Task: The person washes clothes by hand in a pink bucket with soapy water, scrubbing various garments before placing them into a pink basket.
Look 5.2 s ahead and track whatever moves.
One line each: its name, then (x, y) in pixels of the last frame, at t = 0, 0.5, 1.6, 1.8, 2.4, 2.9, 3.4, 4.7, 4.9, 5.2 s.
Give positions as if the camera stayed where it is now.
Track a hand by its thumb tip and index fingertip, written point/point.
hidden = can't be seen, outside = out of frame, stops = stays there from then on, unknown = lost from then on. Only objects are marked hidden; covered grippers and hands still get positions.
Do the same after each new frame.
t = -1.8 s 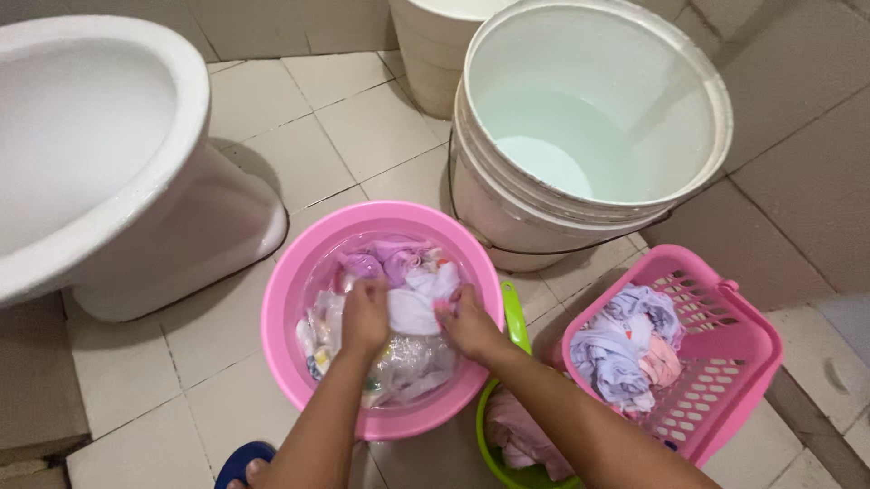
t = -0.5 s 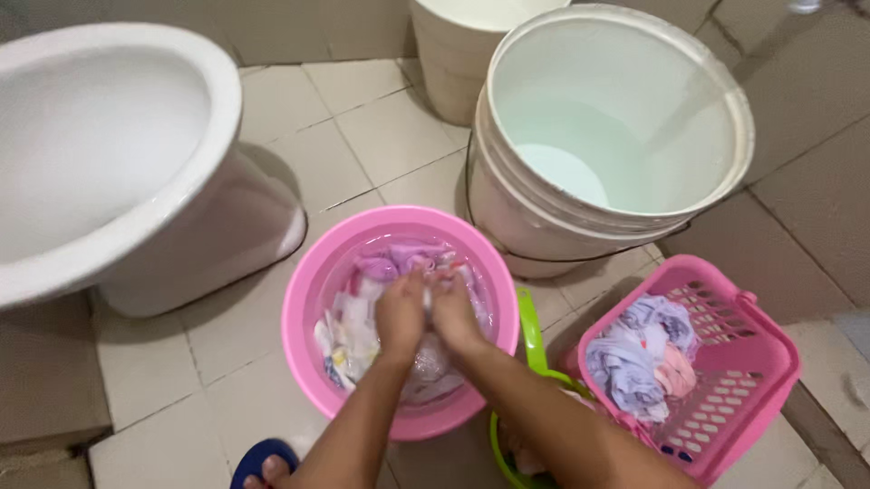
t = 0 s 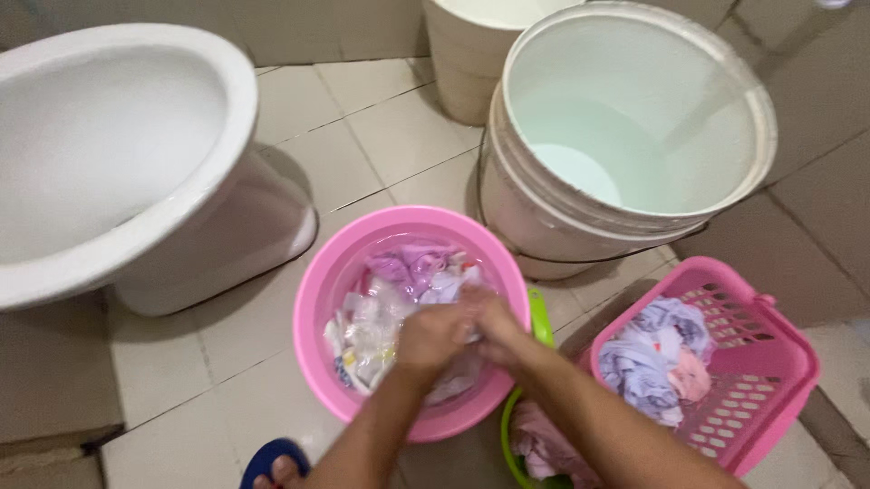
small white garment with pink trim: (466, 330) (441, 315) (432, 301) (444, 305) (473, 301) (524, 307) (593, 310) (674, 426) stops
pale lavender garment with red trim: (450, 285) (450, 285) (450, 285) (450, 285) (450, 285) (450, 285) (450, 285) (460, 297) (433, 309) (452, 292)
left hand: (462, 310)/(465, 306) (419, 284)/(420, 296) (417, 279)/(437, 285) (435, 271)/(447, 282) (421, 248)/(465, 278) (415, 258)/(456, 280) (504, 259)/(529, 278) (403, 326)/(406, 322) (408, 312)/(404, 298) (430, 282)/(422, 299)
right hand: (463, 294)/(452, 291) (447, 294)/(432, 308) (440, 258)/(449, 241) (452, 280)/(456, 285) (482, 262)/(453, 281) (507, 249)/(508, 293) (573, 281)/(562, 288) (466, 327)/(454, 311) (435, 293)/(434, 285) (458, 247)/(458, 245)

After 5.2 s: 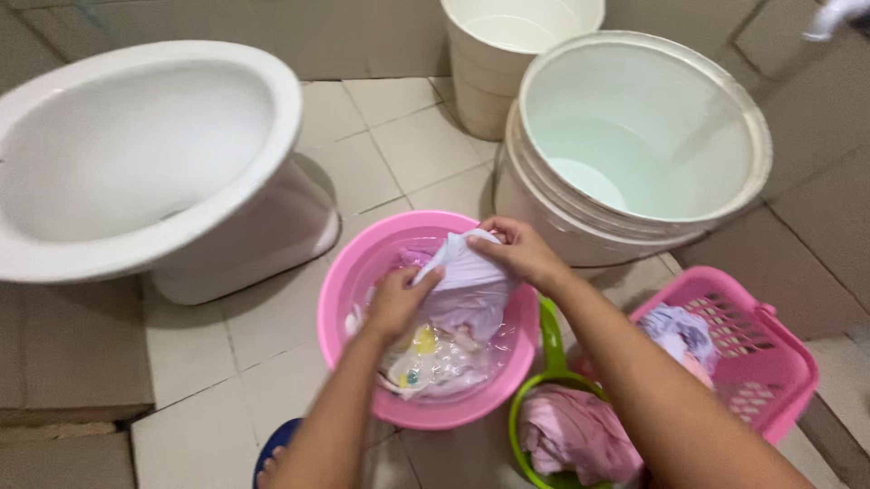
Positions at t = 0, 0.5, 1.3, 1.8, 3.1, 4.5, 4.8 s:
pale lavender garment with red trim: (465, 278) (470, 306) (480, 291) (482, 329) (452, 289) (445, 333) (451, 327)
left hand: (442, 276)/(434, 293) (472, 293)/(474, 289) (459, 283)/(472, 290) (471, 275)/(475, 295) (450, 317)/(452, 264) (434, 326)/(432, 325) (431, 346)/(441, 302)
right hand: (469, 242)/(469, 241) (474, 270)/(461, 273) (494, 259)/(472, 285) (487, 275)/(459, 292) (450, 292)/(448, 282) (458, 337)/(461, 328) (461, 347)/(456, 301)

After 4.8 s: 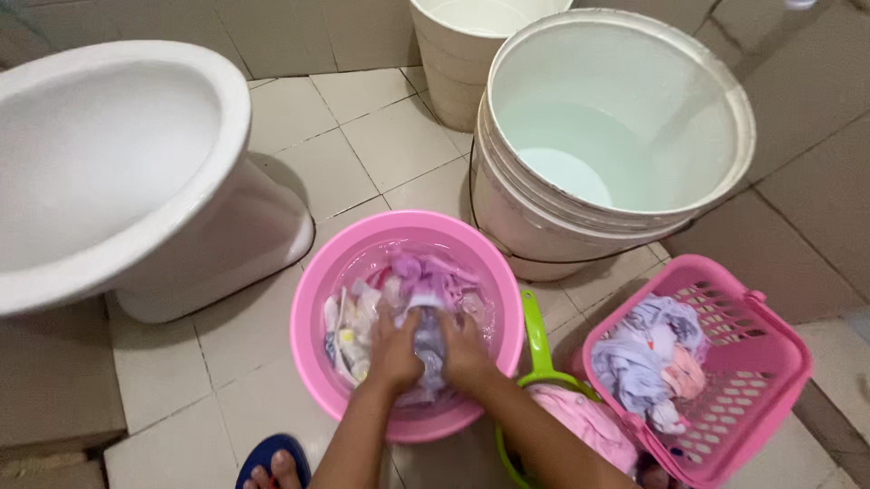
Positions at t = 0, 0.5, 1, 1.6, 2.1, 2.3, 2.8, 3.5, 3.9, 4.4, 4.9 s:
pale lavender garment with red trim: (428, 340) (433, 358) (474, 323) (435, 324) (433, 339) (431, 340) (425, 340) (471, 351) (456, 339) (437, 318) (439, 307)
left hand: (411, 359)/(420, 311) (446, 304)/(438, 311) (471, 305)/(462, 309) (400, 337)/(402, 303) (411, 358)/(418, 322) (412, 356)/(415, 327) (371, 331)/(369, 334) (467, 323)/(460, 303) (410, 277)/(411, 289) (423, 365)/(419, 330) (426, 285)/(432, 291)
right hand: (443, 357)/(435, 309) (446, 319)/(422, 327) (476, 289)/(449, 291) (469, 338)/(463, 315) (427, 364)/(429, 330) (428, 366)/(425, 338) (483, 318)/(490, 323) (453, 300)/(439, 310) (491, 288)/(472, 305) (449, 363)/(448, 352) (457, 272)/(437, 287)

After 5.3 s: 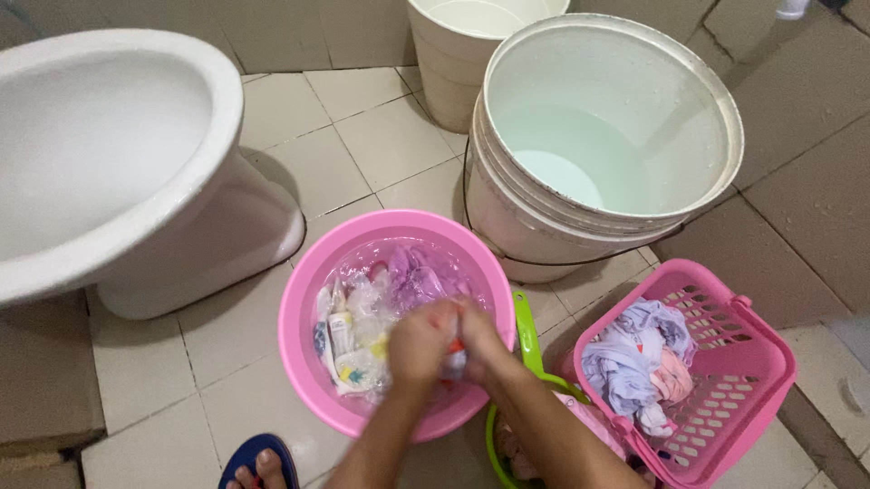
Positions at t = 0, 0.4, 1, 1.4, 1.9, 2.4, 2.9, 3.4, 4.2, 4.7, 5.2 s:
pale lavender garment with red trim: (454, 353) (446, 332) (435, 330) (428, 327) (436, 340) (457, 324) (421, 313) (445, 326) (456, 339) (432, 310) (434, 322)
left hand: (447, 301)/(442, 319) (411, 293)/(416, 305) (413, 324)/(404, 315) (402, 317)/(392, 316) (436, 308)/(437, 296) (471, 316)/(462, 328) (326, 291)/(328, 293) (445, 288)/(454, 279) (448, 298)/(447, 312) (419, 299)/(402, 274) (429, 313)/(425, 298)
right hand: (454, 288)/(440, 301) (458, 291)/(445, 307) (444, 338)/(446, 336) (448, 302)/(451, 303) (442, 310)/(424, 313) (463, 289)/(443, 289) (496, 297)/(501, 281) (470, 291)/(461, 253) (446, 297)/(432, 310) (434, 335)/(444, 284) (442, 365)/(426, 333)

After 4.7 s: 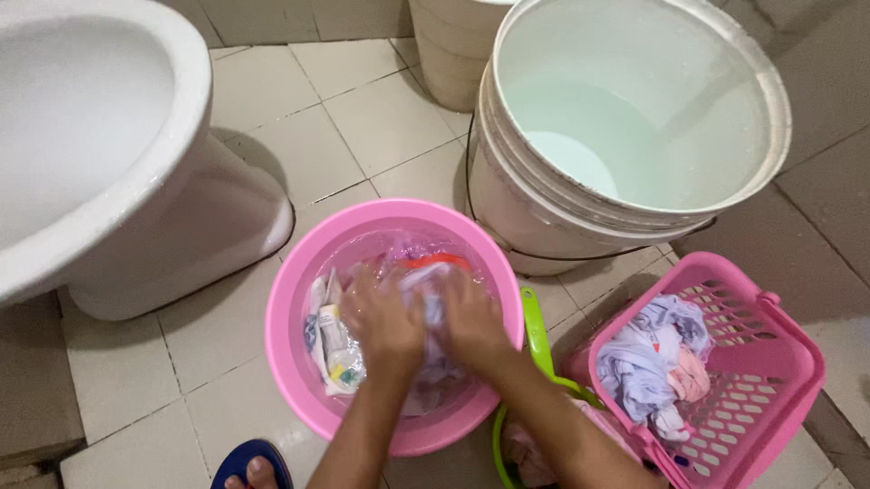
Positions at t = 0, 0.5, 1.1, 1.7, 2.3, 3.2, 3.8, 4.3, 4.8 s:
pale lavender garment with red trim: (431, 307) (432, 317) (417, 294) (431, 273) (455, 298) (423, 321) (420, 315) (434, 297) (420, 301)
left hand: (416, 296)/(398, 268) (426, 307)/(422, 290) (395, 303)/(408, 296) (423, 237)/(425, 240) (443, 243)/(437, 261) (427, 337)/(420, 299) (373, 333)/(380, 328) (346, 340)/(356, 284) (387, 285)/(411, 291)
right hand: (432, 333)/(443, 278) (440, 361)/(424, 328) (421, 248)/(415, 256) (463, 230)/(432, 247) (469, 229)/(441, 253) (437, 329)/(436, 321) (465, 334)/(454, 319) (523, 340)/(514, 277) (438, 292)/(433, 296)

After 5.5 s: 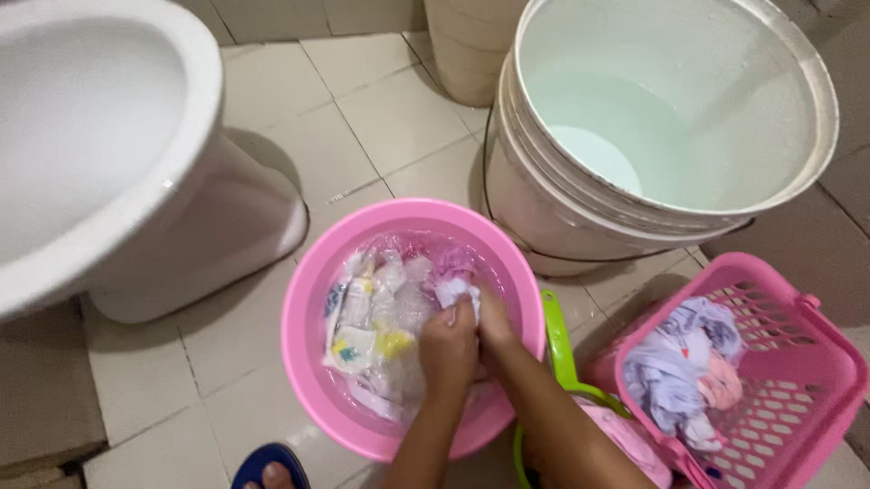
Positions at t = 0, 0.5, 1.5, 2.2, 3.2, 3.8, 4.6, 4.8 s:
pale lavender garment with red trim: (459, 304) (434, 301) (460, 314) (473, 329) (425, 318) (460, 316) (492, 299) (459, 332)
left hand: (461, 304)/(466, 327) (429, 331)/(430, 285) (454, 300)/(468, 301) (453, 277)/(462, 302) (396, 318)/(390, 280) (466, 294)/(459, 300) (496, 281)/(485, 290) (424, 266)/(427, 285)
right hand: (476, 281)/(454, 297) (457, 318)/(446, 281) (464, 273)/(450, 295) (486, 275)/(458, 290) (447, 335)/(438, 305) (476, 283)/(443, 293) (500, 250)/(475, 271) (468, 289)/(448, 302)

